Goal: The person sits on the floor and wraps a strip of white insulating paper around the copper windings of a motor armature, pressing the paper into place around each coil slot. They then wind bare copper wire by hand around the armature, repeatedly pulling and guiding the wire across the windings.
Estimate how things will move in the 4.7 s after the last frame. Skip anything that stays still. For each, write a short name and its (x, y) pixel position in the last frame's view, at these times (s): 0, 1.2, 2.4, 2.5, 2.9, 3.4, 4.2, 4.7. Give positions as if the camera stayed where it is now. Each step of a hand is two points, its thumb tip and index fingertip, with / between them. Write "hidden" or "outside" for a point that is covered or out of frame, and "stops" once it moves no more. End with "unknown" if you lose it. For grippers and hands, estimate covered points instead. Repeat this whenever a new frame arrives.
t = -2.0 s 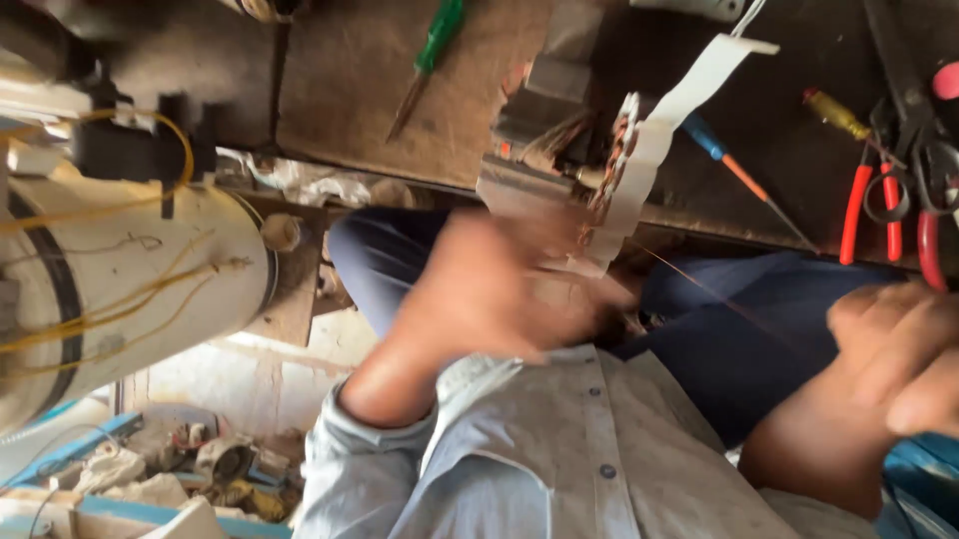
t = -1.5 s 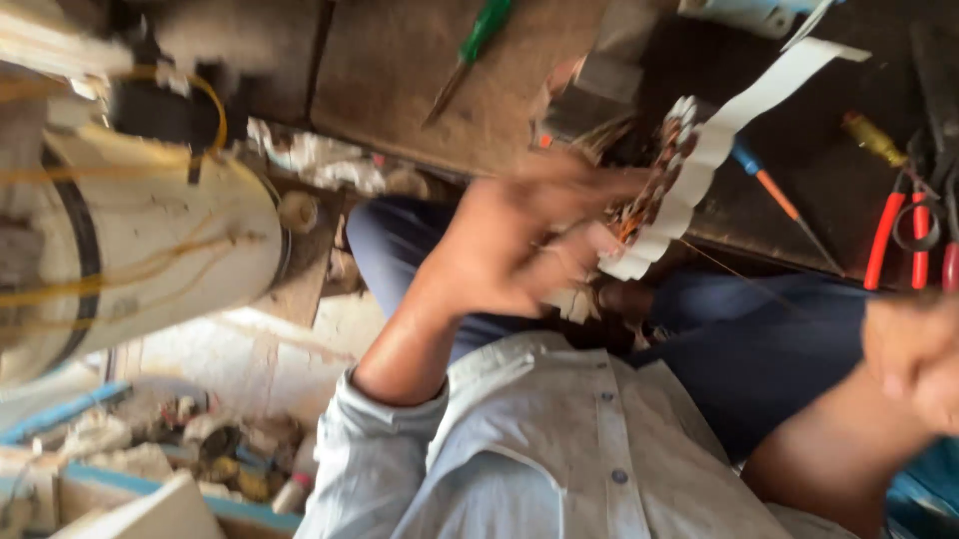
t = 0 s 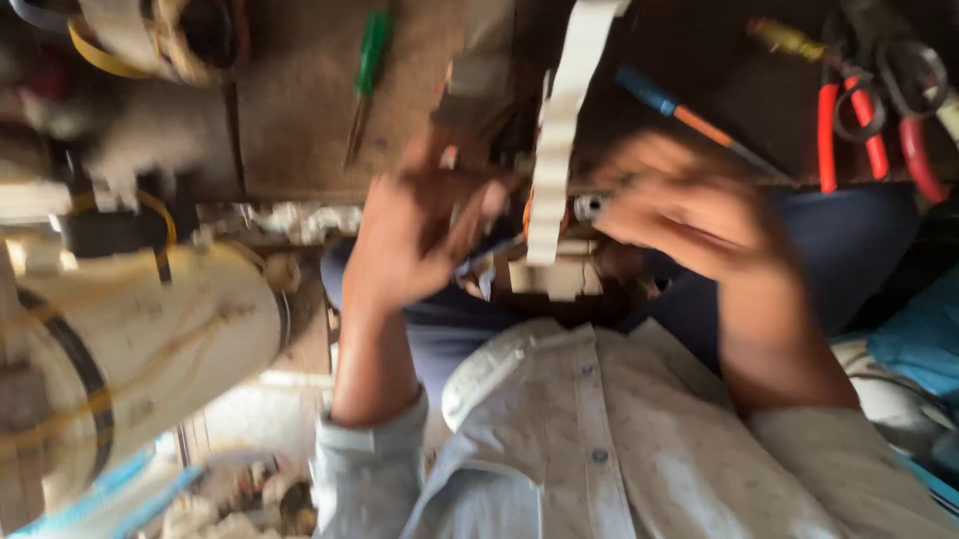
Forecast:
thin copper wire: (587, 225) (683, 283) (591, 236) (599, 251) (609, 233) (605, 232) (597, 200) (600, 211)
left hand: (480, 209)/(486, 192) (616, 291)/(610, 231) (637, 426)/(657, 343) (553, 303)/(563, 274) (697, 433)/(736, 364) (679, 423)/(755, 348) (493, 210)/(496, 193) (513, 208)/(512, 198)
right hand: (669, 237)/(659, 192) (846, 364)/(820, 348) (744, 313)/(717, 306) (701, 259)/(667, 228) (791, 323)/(757, 303) (795, 323)/(767, 308) (692, 245)/(677, 223) (646, 225)/(650, 207)

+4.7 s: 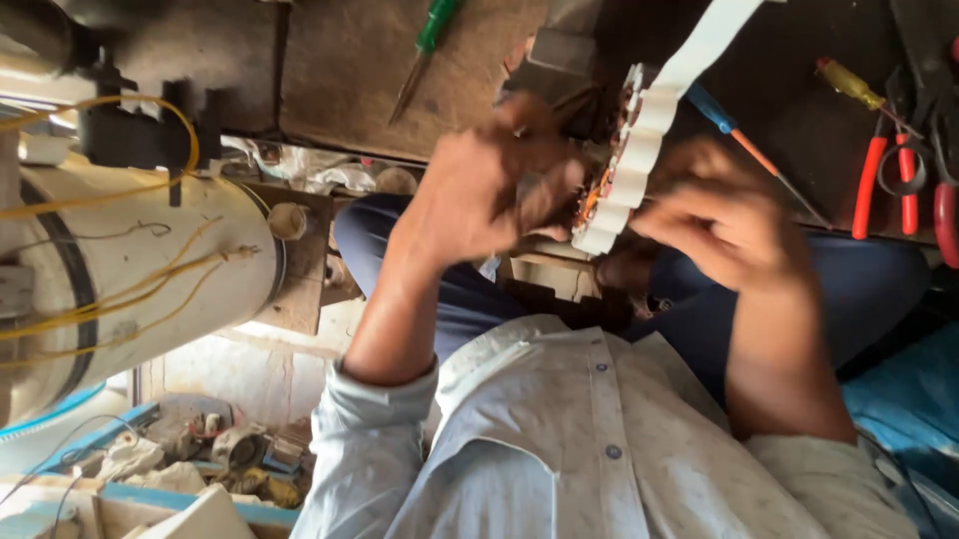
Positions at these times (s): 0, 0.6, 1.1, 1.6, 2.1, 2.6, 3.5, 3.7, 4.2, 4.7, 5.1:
thin copper wire: (635, 219) (673, 233) (712, 247) (799, 330) (721, 292) (714, 245) (617, 218) (730, 286) (725, 237) (659, 214) (638, 246)
left hand: (559, 197)/(556, 188) (628, 257)/(639, 239) (749, 462)/(875, 411) (716, 385)/(775, 302) (686, 305)/(690, 267) (615, 244)/(636, 210) (533, 200)/(533, 197) (671, 263)/(689, 207) (573, 220)/(579, 192) (533, 217)/(534, 199) (592, 267)/(602, 245)
right hand: (678, 241)/(684, 224) (739, 260)/(729, 243) (863, 363)/(838, 341) (873, 384)/(847, 362) (878, 399)/(865, 386) (868, 377)/(858, 352) (666, 268)/(659, 238) (875, 396)/(857, 379) (813, 326)/(806, 310) (697, 241)/(694, 234) (699, 294)/(678, 293)

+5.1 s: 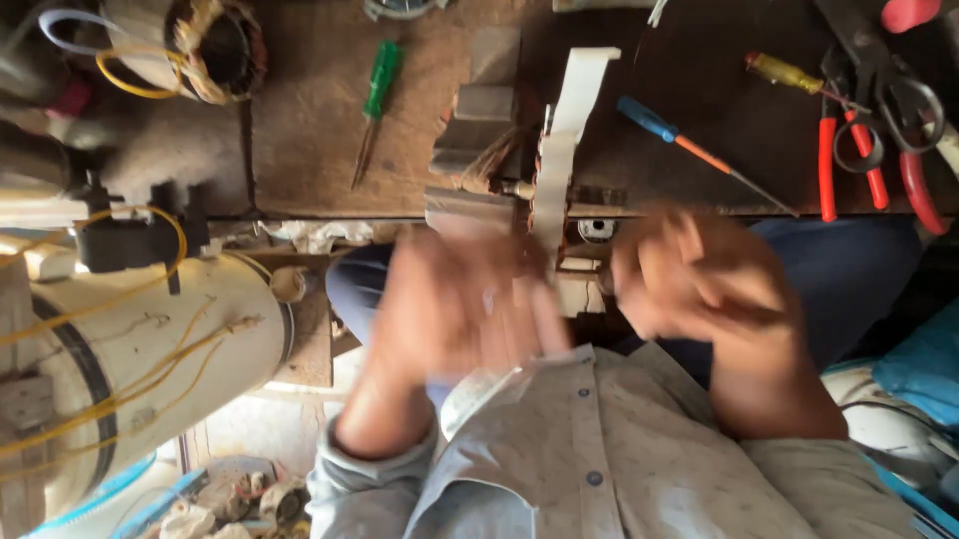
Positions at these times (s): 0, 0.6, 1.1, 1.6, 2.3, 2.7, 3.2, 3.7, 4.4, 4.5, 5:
thin copper wire: (590, 273) (585, 244) (599, 273) (584, 261) (582, 241) (595, 242) (591, 261) (583, 261) (582, 271) (559, 239) (565, 245)
left hand: (538, 305)/(546, 281) (517, 268)/(515, 249) (550, 295)/(554, 289) (614, 357)/(614, 324) (495, 249)/(497, 238) (649, 384)/(675, 353) (705, 447)/(714, 394) (679, 435)/(707, 357) (573, 345)/(572, 289) (482, 246)/(477, 226) (523, 278)/(504, 234)
right hand: (653, 313)/(638, 313) (615, 258)/(607, 249) (641, 274)/(630, 264) (668, 301)/(660, 292) (625, 262)/(625, 247) (684, 293)/(681, 281) (746, 332)/(731, 324) (777, 355)/(752, 349) (649, 295)/(631, 291) (615, 272)/(602, 260) (632, 271)/(627, 238)

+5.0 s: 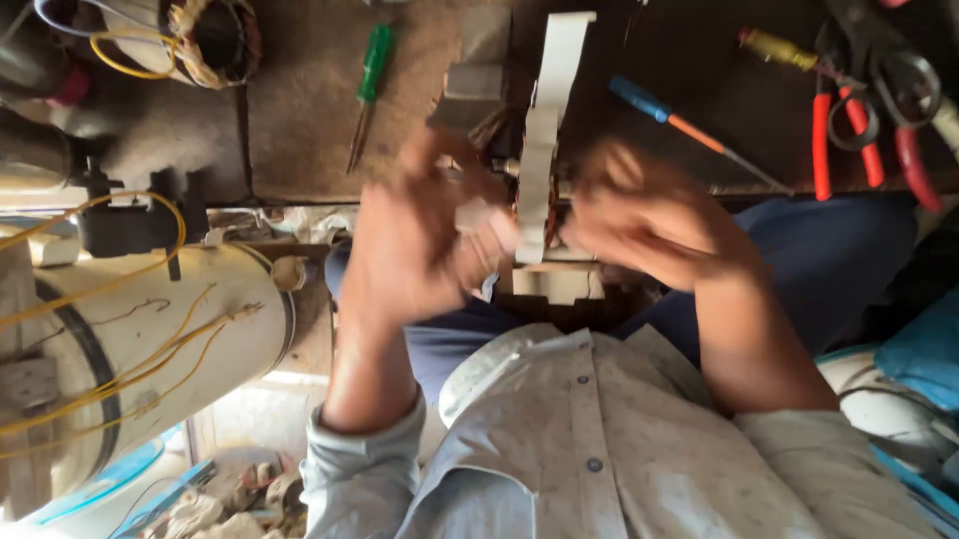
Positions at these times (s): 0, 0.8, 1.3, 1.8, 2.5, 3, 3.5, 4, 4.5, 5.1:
thin copper wire: (560, 228) (652, 285) (628, 251) (633, 213) (702, 262) (631, 220) (605, 227) (597, 227) (587, 236) (595, 232)
left hand: (516, 260)/(498, 216) (595, 291)/(562, 280) (528, 255)/(509, 215) (486, 251)/(507, 213) (627, 361)/(648, 331) (493, 231)/(519, 192) (487, 238)/(488, 220) (613, 372)/(628, 333) (683, 395)/(642, 370) (693, 463)/(745, 405)
right hand: (629, 253)/(623, 220) (753, 329)/(719, 328) (760, 316)/(748, 284) (718, 253)/(696, 218) (815, 340)/(782, 313) (789, 344)/(754, 314) (731, 199)/(736, 187) (689, 289)/(682, 281) (776, 303)/(747, 291) (794, 309)/(755, 296)

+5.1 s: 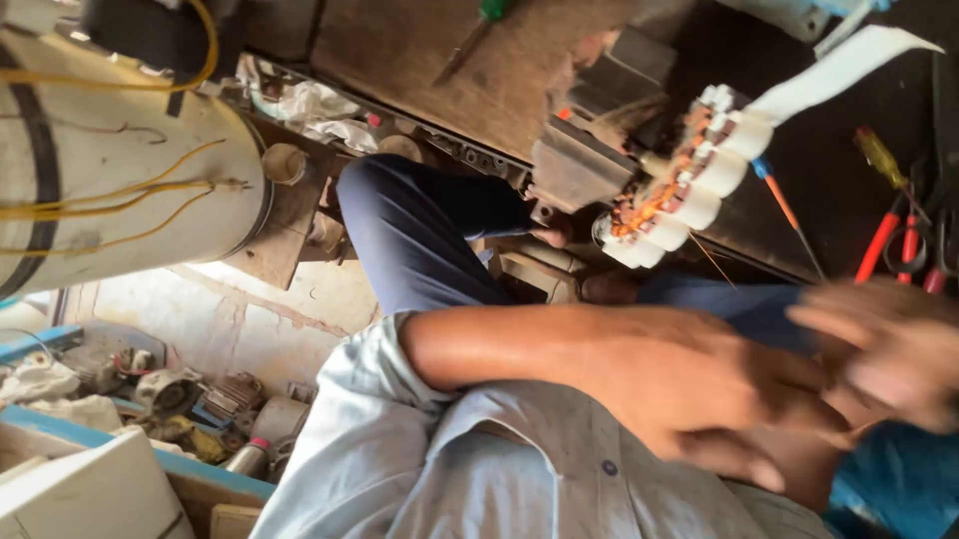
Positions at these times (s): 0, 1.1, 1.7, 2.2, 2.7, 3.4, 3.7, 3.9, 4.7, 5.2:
thin copper wire: (713, 260) (784, 358) (686, 253) (723, 344) (747, 308) (676, 256) (682, 252) (669, 253) (646, 233) (636, 229)
left hand: (847, 529)/(896, 486) (710, 397)/(748, 320) (693, 421)/(741, 383) (744, 398)/(779, 328) (713, 300)/(711, 262) (746, 439)/(779, 400) (577, 203)/(593, 181) (671, 396)/(695, 350) (570, 187)/(580, 172) (597, 213)/(603, 187)
right hand: (851, 397)/(819, 373) (877, 423)/(854, 400) (807, 386)/(780, 369) (857, 403)/(825, 364) (861, 405)/(848, 380) (760, 370)/(740, 354) (726, 300)/(715, 279) (785, 392)/(754, 374) (679, 254)/(683, 226) (661, 266)/(662, 256)

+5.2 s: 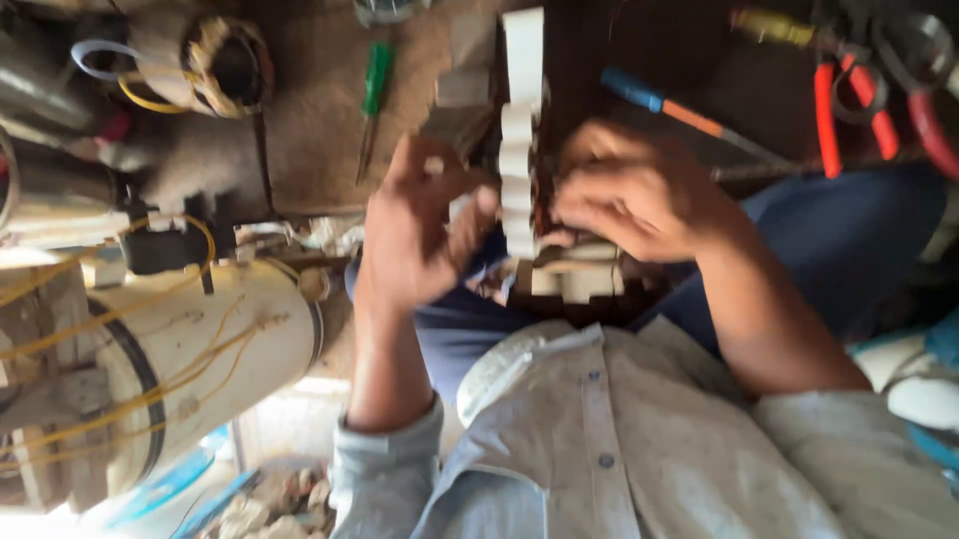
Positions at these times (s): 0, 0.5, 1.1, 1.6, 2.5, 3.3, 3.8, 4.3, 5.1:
thin copper wire: (548, 213) (554, 213) (549, 205) (545, 213) (551, 226) (534, 210) (537, 213) (549, 228) (601, 223)
left hand: (486, 222)/(482, 198) (512, 235)/(514, 226) (470, 214)/(475, 203) (473, 210)/(480, 199) (620, 362)/(636, 327) (454, 212)/(460, 198) (458, 196)/(464, 187) (520, 218)/(525, 197) (473, 224)/(494, 194)
right hand: (590, 233)/(582, 224) (604, 223)/(595, 219) (578, 221)/(576, 219) (605, 235)/(595, 235) (712, 304)/(691, 307) (584, 223)/(577, 219) (577, 228)/(576, 223) (590, 250)/(580, 243) (782, 256)/(728, 272)

